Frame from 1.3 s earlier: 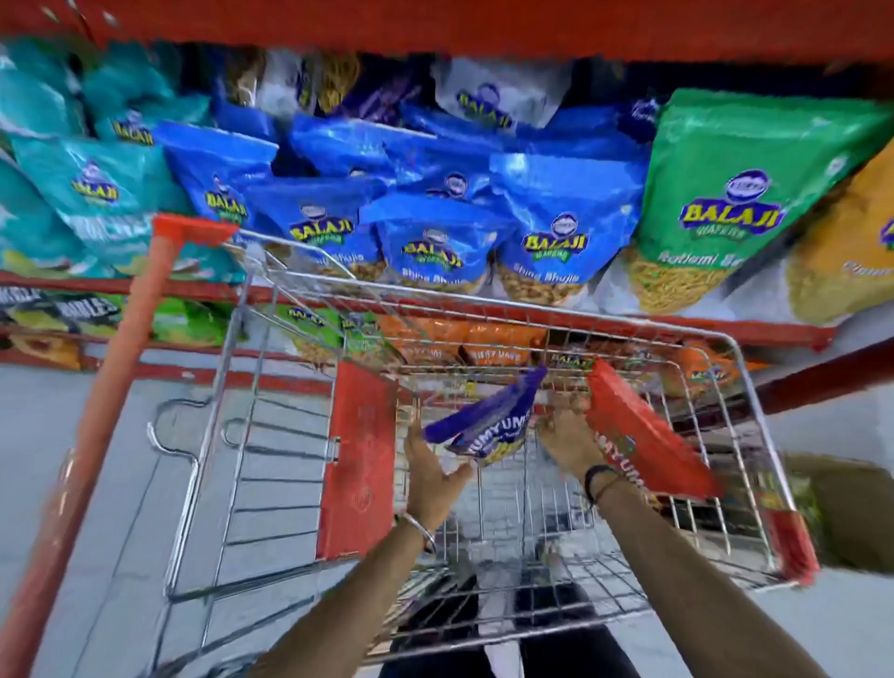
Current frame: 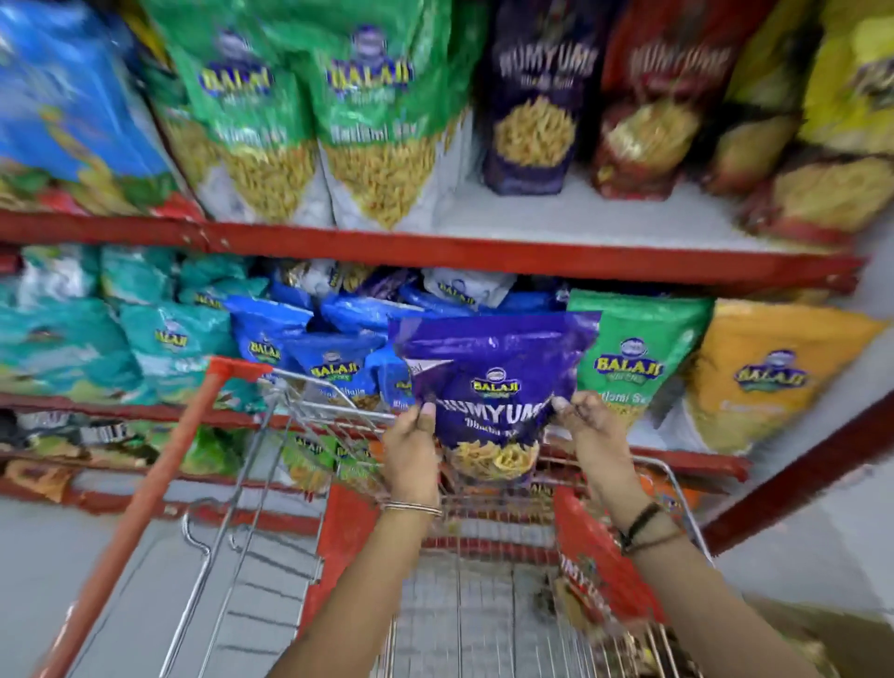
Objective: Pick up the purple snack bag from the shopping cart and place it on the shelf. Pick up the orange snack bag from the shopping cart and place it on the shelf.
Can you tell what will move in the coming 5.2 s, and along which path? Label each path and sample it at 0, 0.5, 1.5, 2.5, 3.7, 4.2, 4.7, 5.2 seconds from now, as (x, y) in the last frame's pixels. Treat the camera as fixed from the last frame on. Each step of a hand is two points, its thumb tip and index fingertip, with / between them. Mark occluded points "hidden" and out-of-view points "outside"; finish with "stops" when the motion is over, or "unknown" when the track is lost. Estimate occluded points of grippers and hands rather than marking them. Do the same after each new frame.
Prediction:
purple Numyums snack bag: (493, 397) (557, 157) (541, 120) (531, 122) stops
orange Numyums snack bag: (598, 570) (598, 570) (598, 570) (598, 570) (604, 538) (692, 412) outside (777, 82)
left hand: (431, 404)/(443, 415) (468, 176)/(482, 171) (478, 147)/(477, 148) (518, 448)/(516, 432) (552, 533)/(556, 523) (589, 401)/(602, 404) (697, 148)/(702, 155) (650, 126)/(661, 133)
right hand: (556, 402)/(566, 410) (646, 166)/(654, 172) (613, 150)/(573, 169) (653, 504)/(649, 495) (654, 578)/(645, 563) (738, 431)/(749, 445) outside (779, 129)/(791, 135)

